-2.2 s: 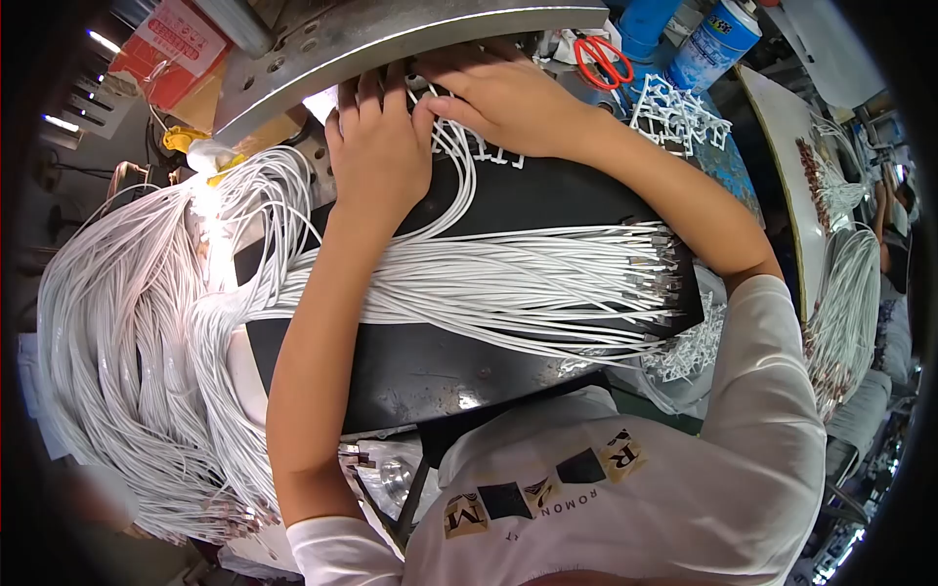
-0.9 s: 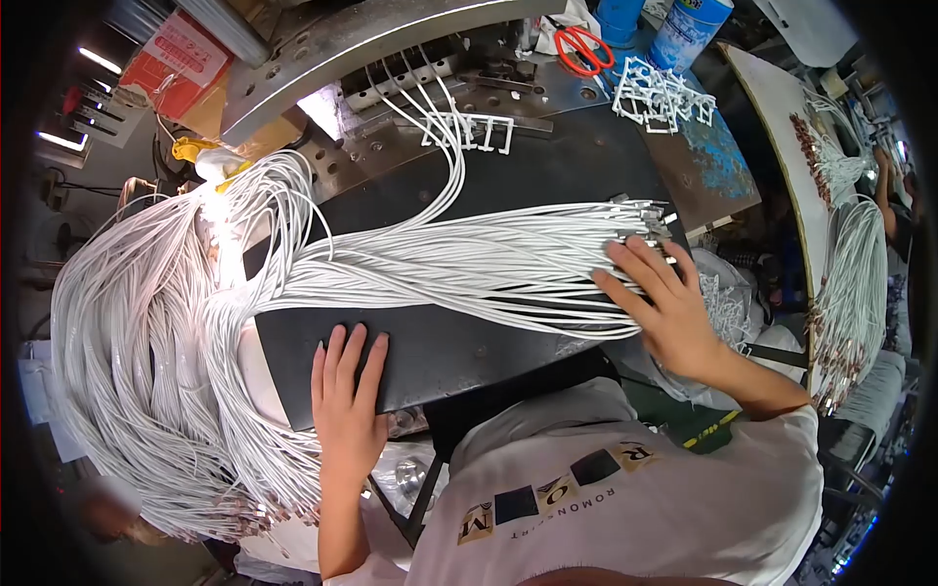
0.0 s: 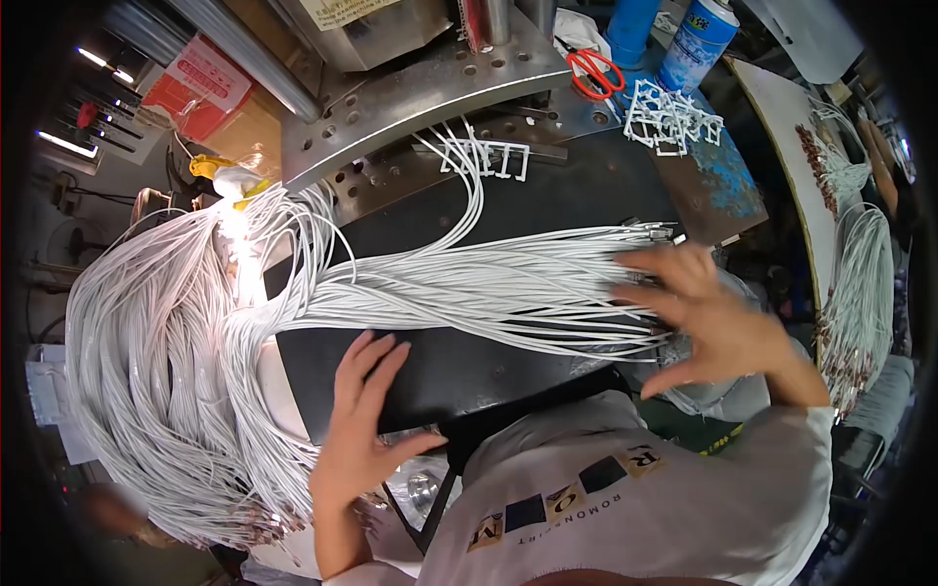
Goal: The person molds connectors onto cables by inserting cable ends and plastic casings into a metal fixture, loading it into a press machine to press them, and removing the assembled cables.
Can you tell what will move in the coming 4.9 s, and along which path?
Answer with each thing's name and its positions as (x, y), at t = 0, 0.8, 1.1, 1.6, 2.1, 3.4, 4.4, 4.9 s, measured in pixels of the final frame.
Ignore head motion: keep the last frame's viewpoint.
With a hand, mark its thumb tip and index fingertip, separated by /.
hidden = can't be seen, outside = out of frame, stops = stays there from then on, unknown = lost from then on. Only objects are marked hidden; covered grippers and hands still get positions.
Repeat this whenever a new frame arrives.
slotted metal fixture bar: (495, 148) (495, 148) (495, 148) (548, 163) (543, 160) (501, 149) (524, 140) (522, 132)
white plastic molding runner: (488, 158) (527, 181) (587, 137) hidden hidden hidden hidden hidden
bunch of four white cables: hidden (480, 247) (483, 245) (549, 277) (533, 277) (518, 252) (527, 236) (533, 231)
left hand: (422, 413)/(411, 347) (478, 265)/(471, 252) (474, 254)/(466, 242) (569, 307)/(558, 295) (577, 261)/(585, 260) (551, 203)/(540, 196) (521, 176)/(523, 180) (510, 170)/(515, 180)
right hand: (647, 340)/(617, 278) (543, 183)/(545, 171) (600, 113)/(603, 108) (578, 181)/(591, 157) (581, 196)/(563, 180) (542, 157)/(517, 157) (546, 167)/(537, 147) (558, 158)/(549, 140)

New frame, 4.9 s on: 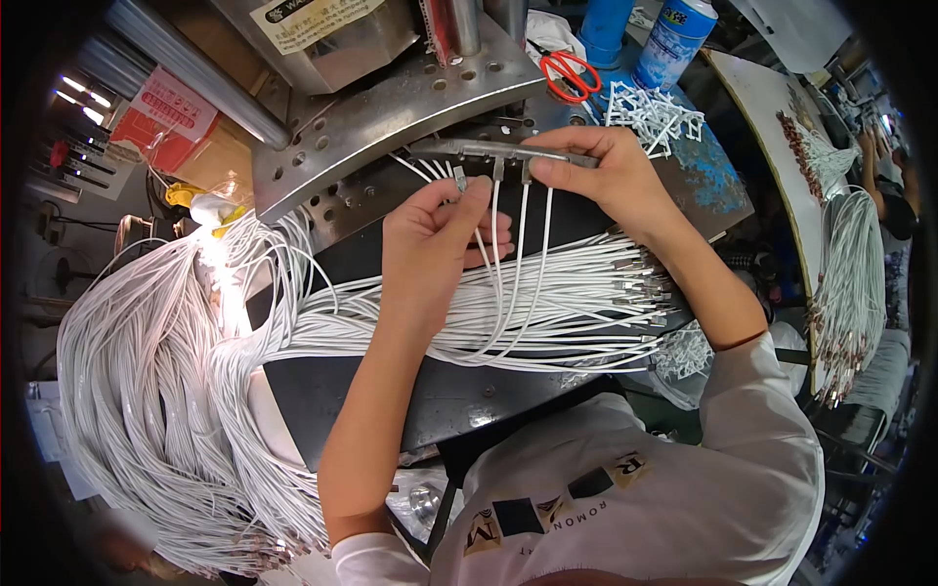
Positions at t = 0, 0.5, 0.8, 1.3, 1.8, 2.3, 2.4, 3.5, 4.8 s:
slotted metal fixture bar: (495, 149) (495, 156) (501, 163) (505, 192) (524, 195) (524, 195) (524, 195) (528, 191) (496, 187)
bunch of four white cables: (428, 170) (428, 170) (428, 170) (429, 178) (415, 180) (405, 191) (358, 198) hidden hidden
bunch of four white cables: (513, 252) (510, 253) (514, 255) (540, 262) (539, 262) (539, 262) (539, 262) (525, 236) (514, 253)
left hand: (485, 186)/(492, 195) (476, 176)/(493, 193) (484, 180)/(496, 195) (429, 145)/(437, 151) (426, 158)/(441, 171) (397, 213)/(415, 220) (325, 239)/(351, 237) (587, 273)/(585, 250) (487, 228)/(471, 239)
right hand: (535, 171)/(525, 151) (534, 172)/(524, 154) (537, 182)/(529, 157) (546, 193)/(538, 177) (429, 75)/(426, 52) (442, 71)/(431, 52) (450, 75)/(436, 56) (564, 180)/(572, 164) (544, 181)/(556, 164)

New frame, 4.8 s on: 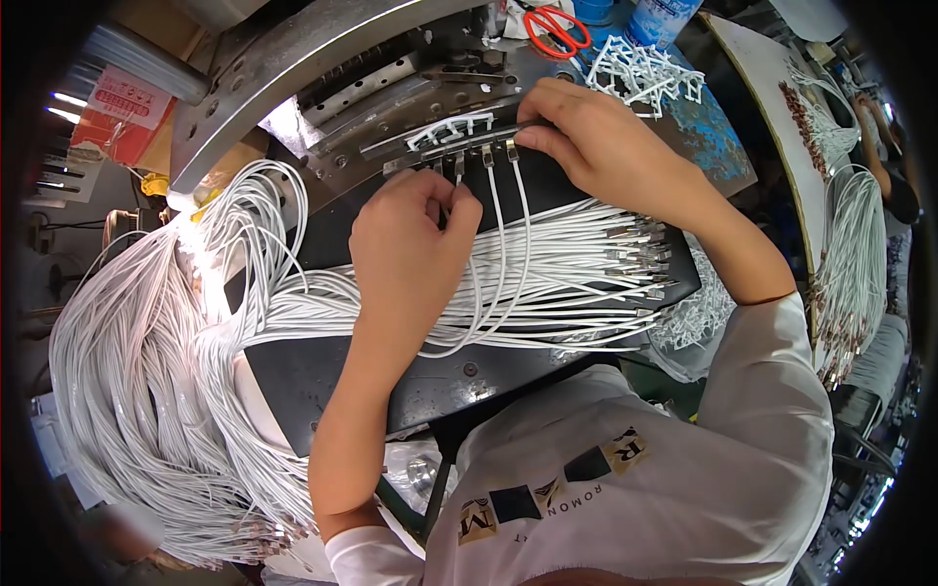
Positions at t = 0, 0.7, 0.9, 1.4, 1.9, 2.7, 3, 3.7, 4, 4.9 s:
slotted metal fixture bar: (462, 145) (411, 98) (366, 64) hidden hidden hidden hidden hidden hidden hidden
white plastic molding runner: (450, 129) (450, 129) (450, 129) (450, 129) (450, 129) (450, 129) (450, 129) (446, 148) (485, 147) (627, 72)
bunch of four white cables: (495, 220) (453, 181) (418, 121) (419, 147) (413, 154) (407, 163) stops
bunch of four white cables: hidden hidden hidden hidden hidden hidden hidden hidden (440, 243) (526, 261)
left hand: (462, 193)/(445, 206) (499, 217)/(484, 210) (437, 126)/(424, 134) (393, 97)/(373, 100) (359, 97)/(339, 75) (374, 424)/(388, 370) (376, 428)/(390, 371) (425, 295)/(430, 244) (432, 261)/(424, 243) (535, 285)/(529, 279)
right hand: (525, 139)/(538, 121) (473, 80)/(479, 66) (423, 31)/(416, 10) (404, 38)/(399, 20) (367, 100)/(348, 64) (644, 307)/(581, 274) (645, 308)/(584, 276) (469, 138)/(463, 107) (516, 131)/(501, 113) (602, 58)/(616, 37)

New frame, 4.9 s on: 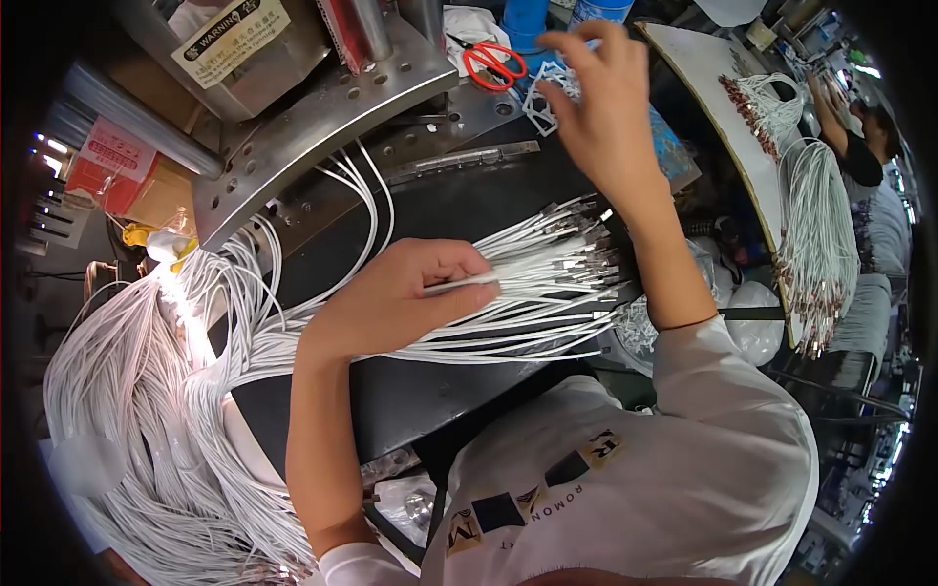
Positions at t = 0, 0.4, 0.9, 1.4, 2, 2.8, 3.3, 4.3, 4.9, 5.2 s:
slotted metal fixture bar: (466, 158) (446, 164) (406, 139) (391, 164) (400, 158) (400, 148) (404, 158) (438, 186) stops
bunch of four white cables: (375, 205) (375, 205) (375, 205) (375, 205) (375, 205) (375, 205) (375, 205) (354, 186) (348, 189) (344, 190)
bunch of four white cables: (476, 280) (534, 290) (435, 254) (422, 272) (427, 255) (432, 244) (436, 247) (478, 247) stops
left hand: (486, 300)/(482, 296) (552, 289)/(556, 298) (447, 206)/(454, 207) (447, 211)/(444, 219) (424, 189)/(429, 201) (411, 184)/(418, 195) (403, 179)/(417, 185) (349, 158)/(354, 157) (351, 164)/(370, 177) (349, 165)/(369, 179)
right hand: (527, 88)/(537, 66) (488, 170)/(498, 150) (454, 183)/(436, 169) (435, 172)/(427, 166) (433, 156)/(422, 155) (440, 163)/(432, 146) (442, 166)/(435, 149) (478, 188)/(465, 170) (408, 126)/(404, 106) (354, 75)/(346, 54)

